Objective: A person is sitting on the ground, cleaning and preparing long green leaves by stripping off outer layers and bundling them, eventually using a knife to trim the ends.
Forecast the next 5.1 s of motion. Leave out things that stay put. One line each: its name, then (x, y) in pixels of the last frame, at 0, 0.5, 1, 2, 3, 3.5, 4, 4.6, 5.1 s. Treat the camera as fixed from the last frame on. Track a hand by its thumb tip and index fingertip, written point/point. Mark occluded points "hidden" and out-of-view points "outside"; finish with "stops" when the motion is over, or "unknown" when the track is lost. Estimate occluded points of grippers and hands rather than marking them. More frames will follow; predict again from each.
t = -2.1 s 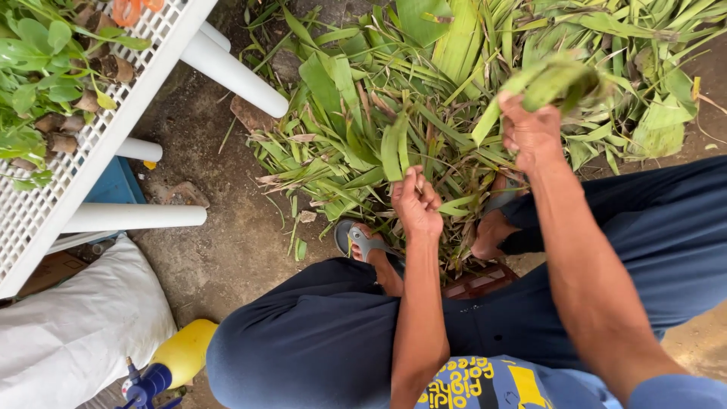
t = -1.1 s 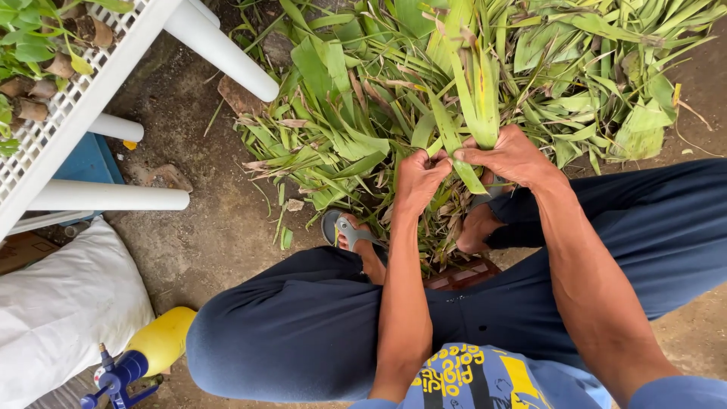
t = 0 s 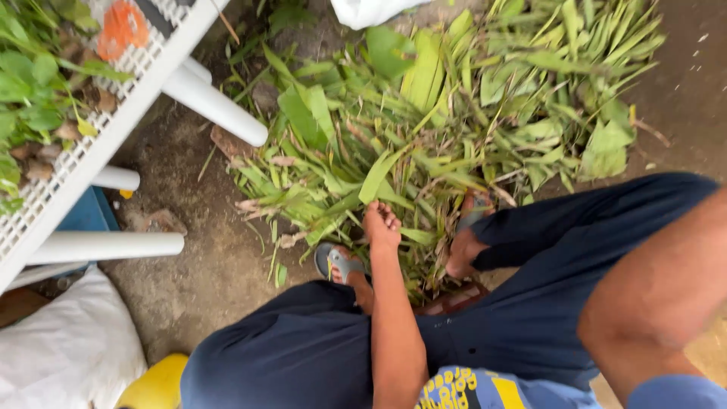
bundle of yellow-green leaf strips: hidden (468, 134) (459, 137) (452, 155) (448, 119) (449, 124) (456, 132) (460, 124) (453, 125)
bunch of split green leaves: (378, 176) (423, 166) (423, 181) (412, 168) (380, 170) (375, 192) (381, 188) stops
left hand: (376, 199)/(380, 203) (434, 186)/(430, 191) (446, 193)/(443, 199) (417, 176)/(432, 175) (400, 181)/(390, 168) (406, 183)/(397, 174) (414, 177)/(407, 170) stops

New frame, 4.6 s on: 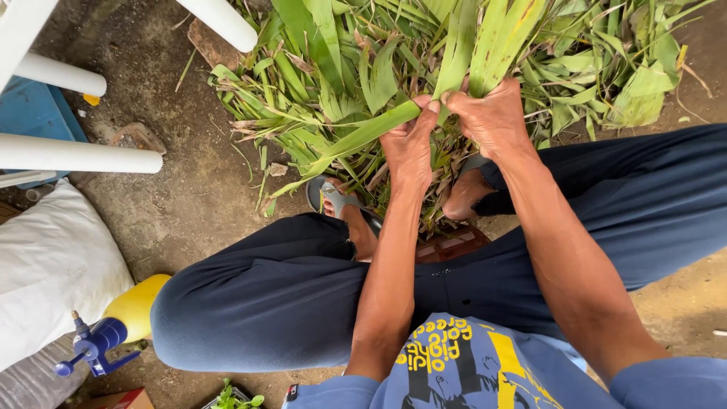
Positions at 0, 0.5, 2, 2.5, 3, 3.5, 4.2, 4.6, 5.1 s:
bundle of yellow-green leaf strips: (501, 43) (491, 46) (504, 63) (539, 60) (512, 68) (504, 72) (515, 53) (516, 38) (513, 38)
bunch of split green leaves: (392, 117) (390, 120) (379, 146) (377, 143) (391, 134) (382, 111) (401, 77) (409, 81) (401, 79)
left hand: (434, 110)/(428, 100) (428, 109)/(423, 103) (400, 122)/(409, 125) (389, 131)/(400, 130) (401, 122)/(418, 129) (416, 118)/(420, 123) (407, 108)/(436, 110) (422, 124)/(443, 134) (386, 108)/(437, 122)
right hand: (447, 99)/(458, 100) (434, 98)/(448, 108) (439, 106)/(446, 110) (490, 61)/(490, 68) (464, 77)/(463, 94) (453, 103)/(450, 101) (464, 86)/(474, 84) (458, 87)/(475, 91) (459, 95)/(476, 97)

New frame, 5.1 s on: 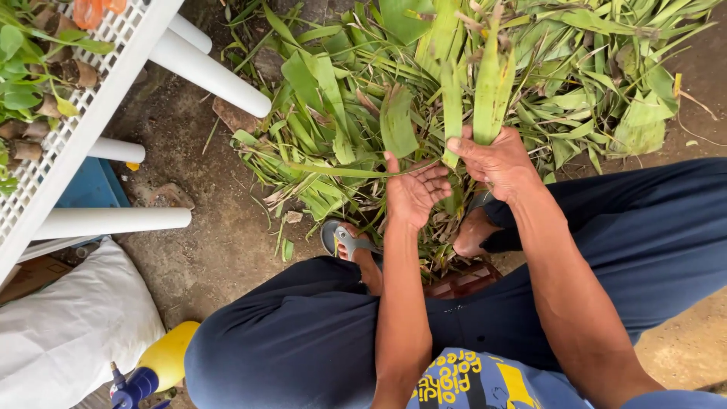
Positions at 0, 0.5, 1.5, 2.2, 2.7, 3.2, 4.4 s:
bundle of yellow-green leaf strips: (492, 91) (492, 88) (482, 85) (510, 81) (500, 87) (493, 89) (485, 92)
left hand: (387, 153)/(435, 162) (404, 152)/(402, 147) (425, 155)/(407, 145) (423, 156)/(404, 149) (429, 157)/(410, 145) (428, 157)/(404, 139) (424, 157)/(401, 143)
right hand: (449, 142)/(465, 142) (445, 143)/(454, 138) (438, 146)/(444, 140) (460, 118)/(461, 116) (448, 140)/(454, 128) (445, 143)/(449, 131) (443, 150)/(443, 139)

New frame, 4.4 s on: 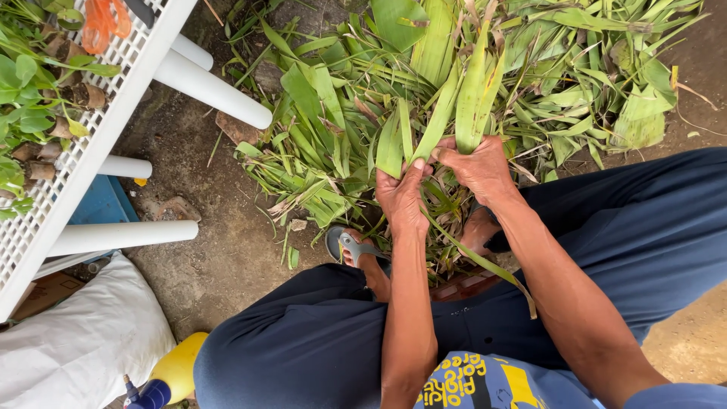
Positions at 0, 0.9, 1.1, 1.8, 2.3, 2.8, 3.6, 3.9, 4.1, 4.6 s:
bundle of yellow-green leaf strips: (477, 97) (473, 105) (481, 103) (481, 93) (485, 96) (488, 90) (491, 82) (561, 44) (498, 69) (459, 109)
bunch of split green leaves: (394, 142) (395, 144) (398, 146) (399, 142) (393, 148) (400, 156) (402, 149) (409, 145) (403, 145) (402, 157)
left hand: (421, 162)/(398, 149) (418, 166)/(399, 155) (422, 164)/(403, 151) (417, 157)/(405, 145) (412, 161)/(413, 150) (430, 167)/(431, 150) (408, 154)/(416, 162) (407, 160)/(426, 155) (418, 155)/(422, 158) (442, 160)/(428, 162)
right hand: (439, 155)/(438, 144) (435, 158)/(436, 151) (434, 152)/(437, 145) (441, 133)/(444, 138) (426, 139)/(442, 124) (432, 138)/(442, 131) (436, 127)/(445, 123) (489, 68)/(502, 70) (445, 120)/(453, 122) (428, 124)/(430, 141)

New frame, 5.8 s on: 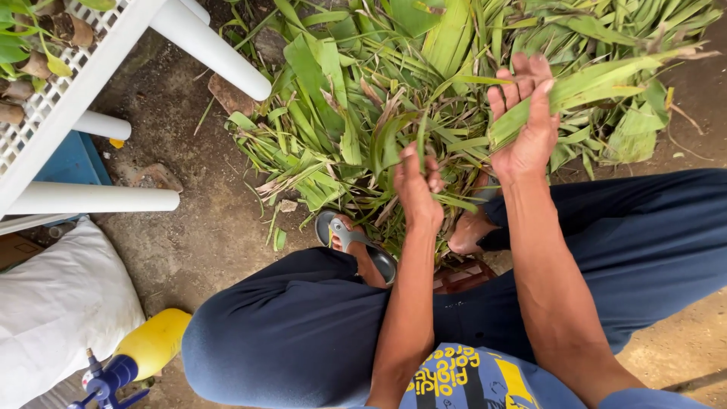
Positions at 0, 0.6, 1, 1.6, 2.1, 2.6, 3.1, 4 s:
bundle of yellow-green leaf strips: (574, 93) (556, 85) (669, 103) (473, 127) (481, 110) (461, 67) (467, 67) (539, 59)
bunch of split green leaves: (403, 134) (408, 131) (415, 137) (409, 139) (394, 120) (387, 95) (400, 124) (382, 111)
left hand: (413, 150)/(419, 143) (464, 161)/(447, 135) (437, 159)/(435, 140) (408, 135)/(428, 134) (396, 150)/(390, 139) (396, 147)/(388, 129) (401, 143)/(403, 144) (389, 149)/(395, 159)
right hand: (549, 84)/(539, 53) (547, 75)/(529, 49) (673, 60)/(681, 38) (430, 166)/(434, 159) (442, 163)/(443, 156) (421, 125)/(424, 118) (423, 135)/(429, 127) (480, 70)/(483, 76)

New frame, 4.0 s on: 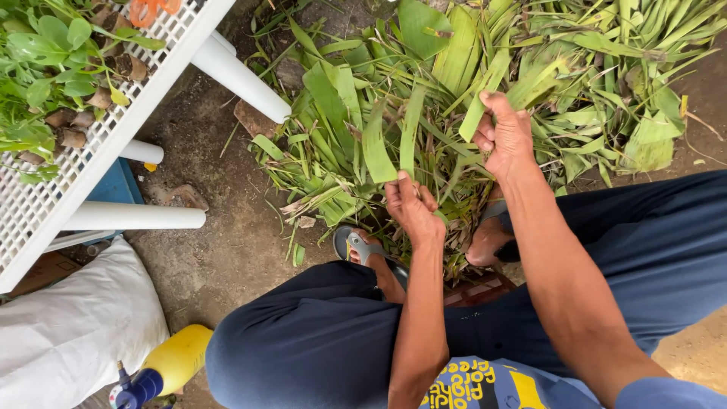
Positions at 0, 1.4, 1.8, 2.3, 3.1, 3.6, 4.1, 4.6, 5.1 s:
bundle of yellow-green leaf strips: (534, 85) (518, 84) (486, 88) (476, 93) (457, 83) (498, 51) (464, 85) (468, 79) (468, 79)
bunch of split green leaves: (390, 139) (390, 143) (385, 122) (401, 130) (399, 130) (401, 118) (396, 128) (403, 130) (402, 129)
left hand: (398, 173)/(404, 182) (390, 175)/(406, 190) (397, 169)/(411, 158) (403, 161)/(424, 157) (411, 161)/(408, 158) (409, 170)/(399, 158) (404, 166)/(396, 156) (416, 169)/(405, 159) (417, 167)/(407, 162)
right hand: (480, 97)/(483, 102) (473, 89)/(473, 92) (450, 116)/(447, 116) (438, 126)/(438, 145) (433, 156)/(435, 148) (442, 122)/(442, 107) (431, 154)/(434, 144) stops

